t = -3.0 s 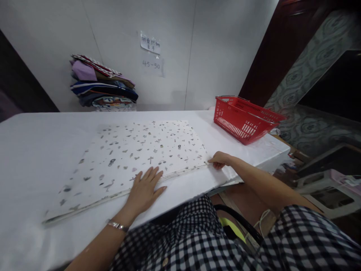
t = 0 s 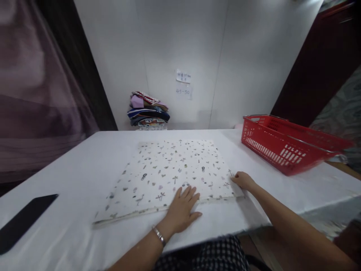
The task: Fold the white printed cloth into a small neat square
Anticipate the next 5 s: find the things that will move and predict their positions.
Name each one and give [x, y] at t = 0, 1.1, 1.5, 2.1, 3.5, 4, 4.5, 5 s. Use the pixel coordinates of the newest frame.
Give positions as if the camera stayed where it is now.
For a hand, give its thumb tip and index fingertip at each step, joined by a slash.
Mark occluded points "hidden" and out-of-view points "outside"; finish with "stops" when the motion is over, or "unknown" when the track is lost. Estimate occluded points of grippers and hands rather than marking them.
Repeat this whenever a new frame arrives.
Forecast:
white printed cloth: [174, 172] [185, 171] [185, 172] [181, 172] [185, 172] [185, 171] [181, 171] [179, 170]
left hand: [201, 215]/[200, 195] [167, 197]/[166, 185] [134, 198]/[128, 187] [133, 197]/[128, 186] [107, 210]/[101, 208] [111, 211]/[105, 207] [116, 208]/[112, 202] [139, 213]/[143, 210]

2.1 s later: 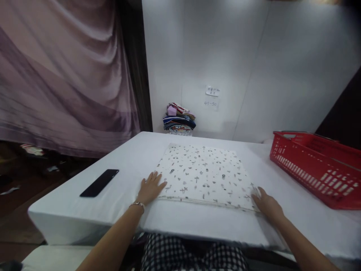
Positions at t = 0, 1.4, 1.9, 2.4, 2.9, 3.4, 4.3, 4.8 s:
left hand: [165, 183]/[161, 175] [148, 187]/[143, 185] [150, 189]/[145, 185] [155, 186]/[152, 182] [169, 196]/[171, 195] stops

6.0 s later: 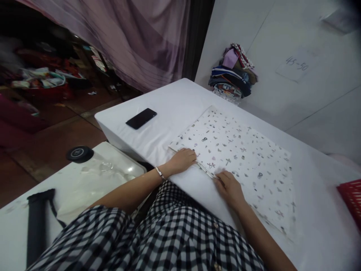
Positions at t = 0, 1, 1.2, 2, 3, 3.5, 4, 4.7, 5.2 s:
left hand: [197, 162]/[195, 161] [195, 162]/[193, 162] [194, 161]/[193, 161] [198, 166]/[195, 169] [198, 170]/[199, 170] [191, 166]/[189, 166] [188, 164]/[187, 166] [186, 161]/[186, 164] [183, 160]/[188, 161]
right hand: [217, 179]/[215, 178] [218, 179]/[214, 176] [219, 177]/[215, 176] [220, 175]/[217, 176] [212, 179]/[212, 174] [214, 178]/[212, 174] [214, 178]/[212, 176] [204, 172]/[202, 166] [196, 167]/[194, 167]

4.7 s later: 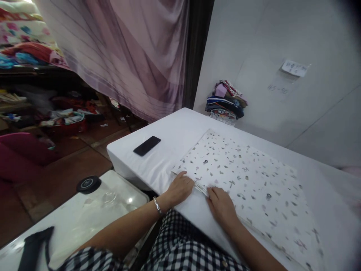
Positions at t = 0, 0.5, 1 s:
left hand: [190, 186]/[191, 188] [187, 184]/[192, 185] [175, 173]/[181, 174]
right hand: [209, 197]/[207, 190] [201, 191]/[199, 192] [201, 191]/[199, 192]

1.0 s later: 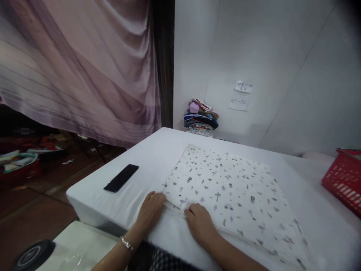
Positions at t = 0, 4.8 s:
white printed cloth: [230, 192] [224, 203]
left hand: [158, 203]/[165, 202] [145, 217]/[155, 213]

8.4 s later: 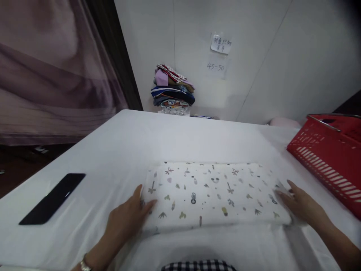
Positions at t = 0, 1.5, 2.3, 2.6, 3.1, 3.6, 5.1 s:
left hand: [153, 199]/[141, 186] [193, 169]/[198, 171] [199, 164]/[198, 165] [198, 164]/[199, 167] [201, 163]/[201, 165] [202, 166]/[201, 164] [201, 161]/[201, 163]
right hand: [277, 189]/[283, 181] [229, 170]/[226, 171] [225, 169]/[221, 166] [220, 169]/[216, 164] [217, 166]/[214, 165] [216, 166]/[213, 164] [222, 163]/[225, 162]

